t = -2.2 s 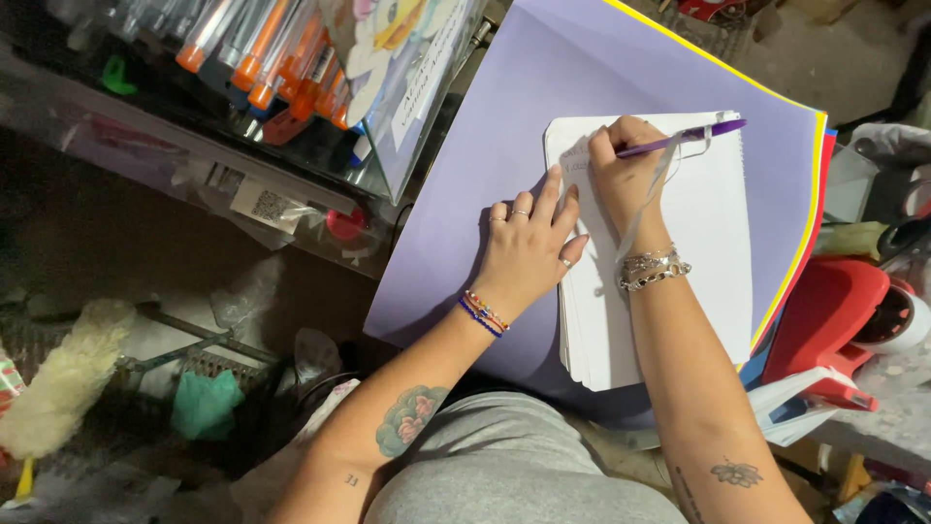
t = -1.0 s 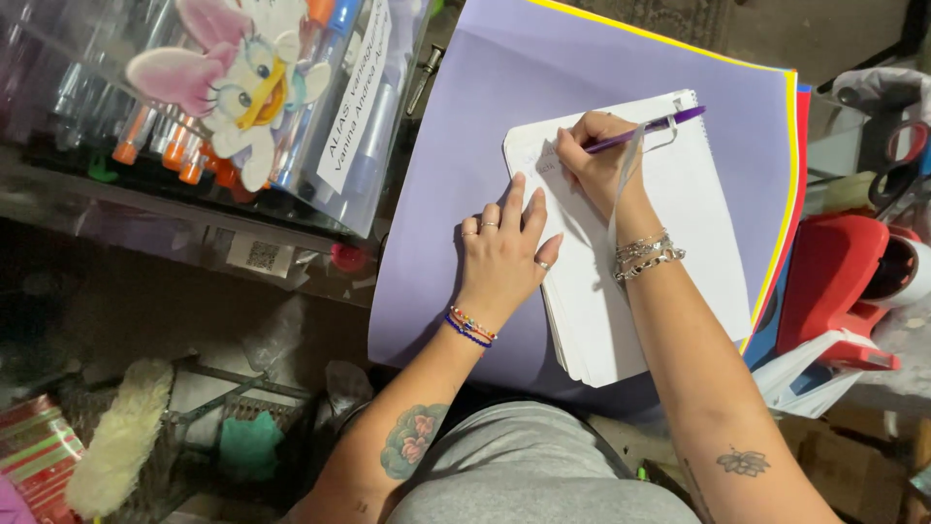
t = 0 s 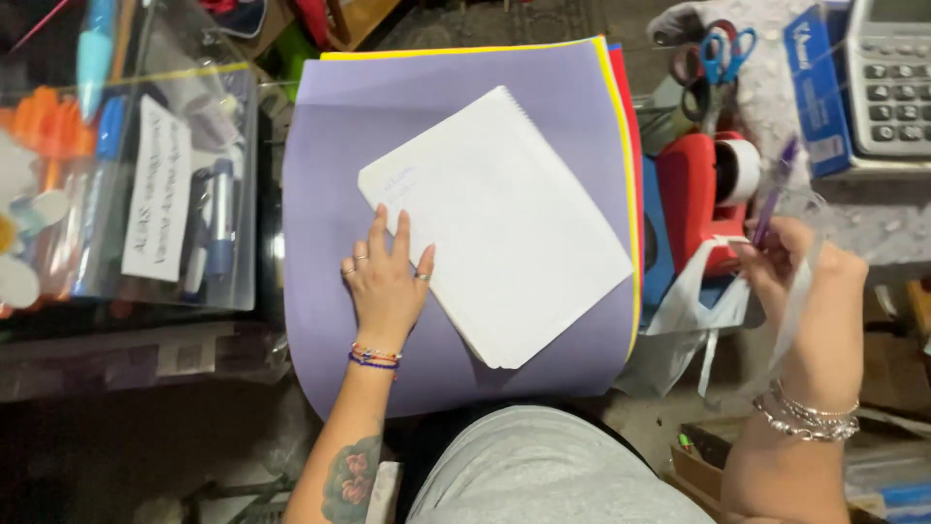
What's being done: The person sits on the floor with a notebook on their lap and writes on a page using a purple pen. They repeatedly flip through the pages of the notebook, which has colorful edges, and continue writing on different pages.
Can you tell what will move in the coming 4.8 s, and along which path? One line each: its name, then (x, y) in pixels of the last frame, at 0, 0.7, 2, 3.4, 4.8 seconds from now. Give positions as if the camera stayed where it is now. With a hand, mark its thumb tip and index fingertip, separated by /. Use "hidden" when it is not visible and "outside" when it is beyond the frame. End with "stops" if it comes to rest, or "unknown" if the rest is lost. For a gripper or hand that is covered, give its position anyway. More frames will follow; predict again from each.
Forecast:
purple pen with ribbon: (771, 201) (666, 239) (655, 289) stops
stack of large colored sheets, lilac on top: (463, 226) (463, 226) (468, 230) (476, 252) (464, 273)
left hand: (430, 247)/(405, 215) (493, 353)/(520, 332) (603, 455)/(618, 381) (651, 471)/(657, 446) (603, 454)/(661, 475)
right hand: (738, 252)/(757, 240) (683, 289)/(684, 286) (616, 474)/(602, 428) (637, 494)/(623, 426) (634, 475)/(617, 429)

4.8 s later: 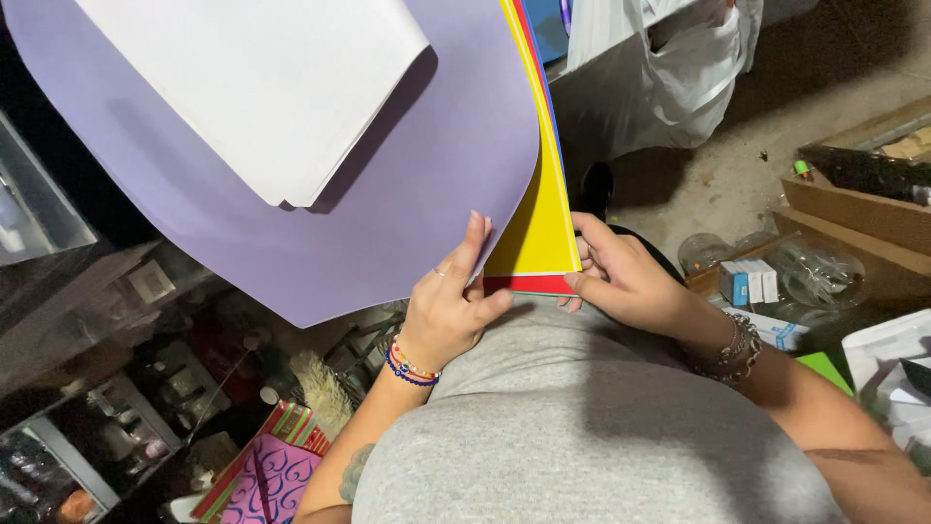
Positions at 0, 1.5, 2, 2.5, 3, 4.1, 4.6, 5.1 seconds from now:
stack of large colored sheets, lilac on top: (298, 102) (297, 103) (284, 94) (285, 97) (294, 103) (312, 105) (311, 105) (262, 60)
left hand: (482, 278)/(525, 294) (513, 265)/(528, 243) (538, 272)/(523, 234) (500, 263)/(507, 236) (528, 267)/(531, 242) (529, 276)/(524, 241) (524, 277)/(517, 241) (536, 281)/(578, 267)
right hand: (566, 278)/(545, 228) (571, 272)/(544, 218) (558, 261)/(548, 220) (568, 278)/(547, 213) (556, 285)/(536, 213) (555, 290)/(538, 214) (554, 288)/(535, 219) (592, 250)/(543, 190)

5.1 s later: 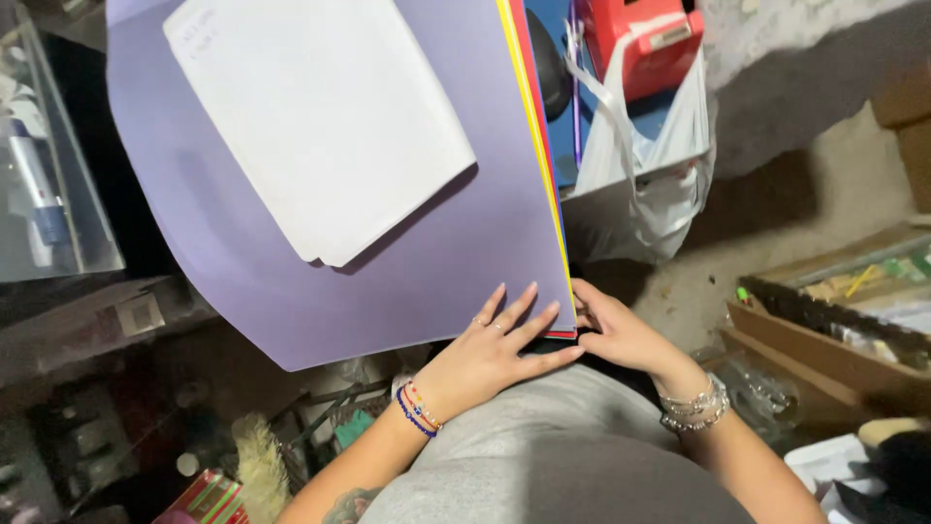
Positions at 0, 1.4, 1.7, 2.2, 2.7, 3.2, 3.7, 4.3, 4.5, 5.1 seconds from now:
purple pen with ribbon: (576, 102) (345, 74) outside outside outside outside outside outside outside outside
white spiral notebook: (320, 105) (332, 104) (350, 100) stops
stack of large colored sheets, lilac on top: (342, 146) (328, 109) stops
left hand: (535, 359)/(575, 350) (249, 192)/(227, 164) (269, 152)/(227, 103) (287, 152)/(248, 104) (285, 151)/(251, 107) (289, 152)/(252, 105) stops
right hand: (580, 339)/(542, 282) (298, 50)/(321, 98) outside/(235, 41) (167, 50)/(203, 67) (179, 54)/(216, 67) (194, 44)/(226, 58) (205, 39)/(236, 56) (220, 29)/(240, 53) (213, 26)/(235, 51) (231, 26)/(253, 49)

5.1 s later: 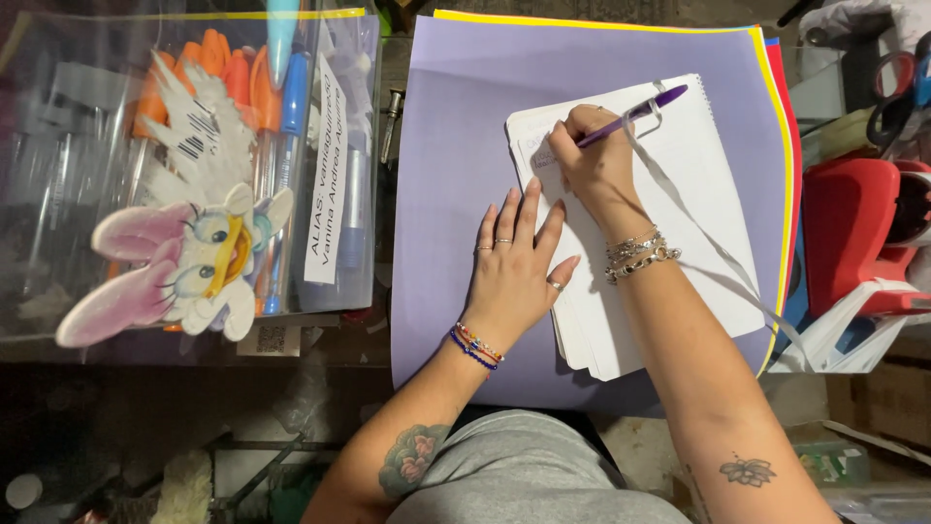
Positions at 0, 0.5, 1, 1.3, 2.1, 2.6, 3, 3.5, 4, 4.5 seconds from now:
purple pen with ribbon: (626, 121) (651, 117) (638, 112) (633, 109) (806, 234) (807, 260) (807, 260) hidden hidden hidden
stack of large colored sheets, lilac on top: (592, 210) (592, 210) (592, 210) (592, 210) (592, 210) (592, 210) (593, 266) (611, 289) (626, 293) (625, 295)
left hand: (578, 257)/(560, 206) (579, 258)/(560, 206) (578, 259)/(559, 206) (579, 259)/(560, 205) (571, 250)/(559, 203) (656, 434)/(655, 420) (724, 496)/(749, 454) outside/(783, 505) outside/(769, 509) (762, 514)/(784, 498)
right hand: (555, 131)/(566, 156) (563, 120)/(577, 151) (560, 125)/(571, 154) (568, 121)/(578, 149) (798, 263)/(816, 242) (743, 415)/(734, 398) (723, 491)/(703, 435) (717, 520)/(705, 443) (732, 516)/(723, 450) (757, 513)/(729, 453)

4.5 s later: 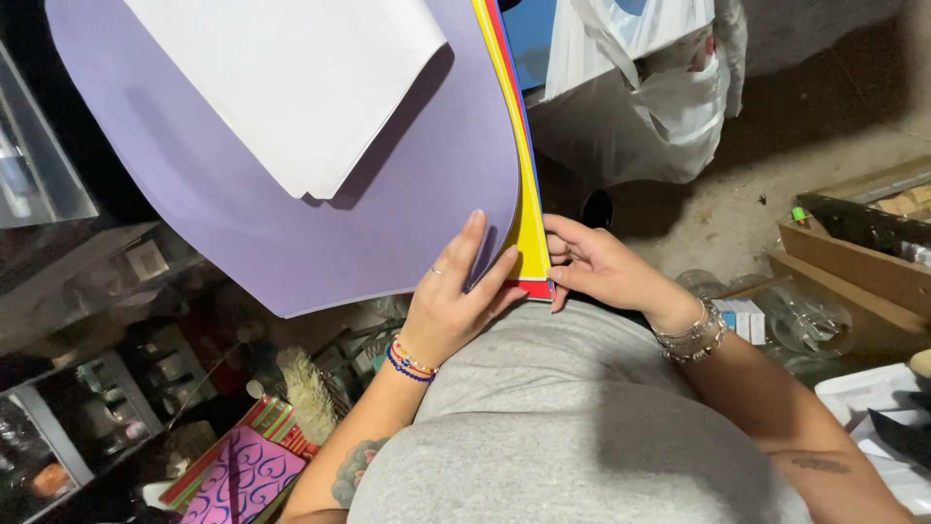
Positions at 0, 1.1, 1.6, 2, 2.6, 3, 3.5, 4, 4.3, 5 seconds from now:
stack of large colored sheets, lilac on top: (303, 90) (308, 102) (311, 109) (311, 112) (314, 114) stops

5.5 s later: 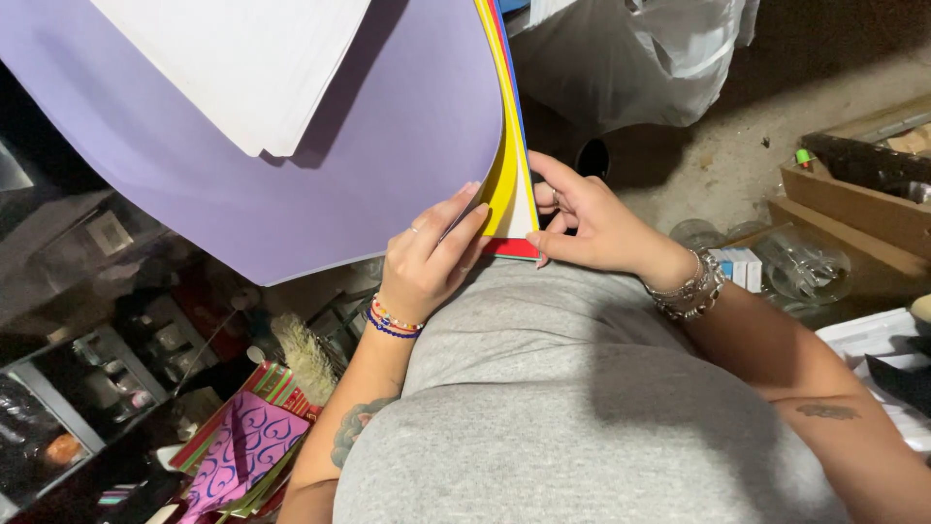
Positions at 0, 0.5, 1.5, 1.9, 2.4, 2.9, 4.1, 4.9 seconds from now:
stack of large colored sheets, lilac on top: (266, 64) (269, 65) (244, 39) (248, 53) (257, 61) (267, 69) (271, 72) (268, 82)
left hand: (488, 230)/(488, 211) (508, 237)/(489, 213) (483, 233)/(479, 215) (478, 238)/(478, 216) (473, 238)/(477, 215) (477, 238)/(480, 214) (475, 237)/(479, 212) (496, 242)/(478, 215)
right hand: (529, 244)/(509, 156) (536, 245)/(511, 155) (516, 240)/(518, 125) (513, 237)/(522, 150) (538, 248)/(521, 132) (540, 249)/(525, 131) (515, 242)/(524, 126) (510, 240)/(503, 218)

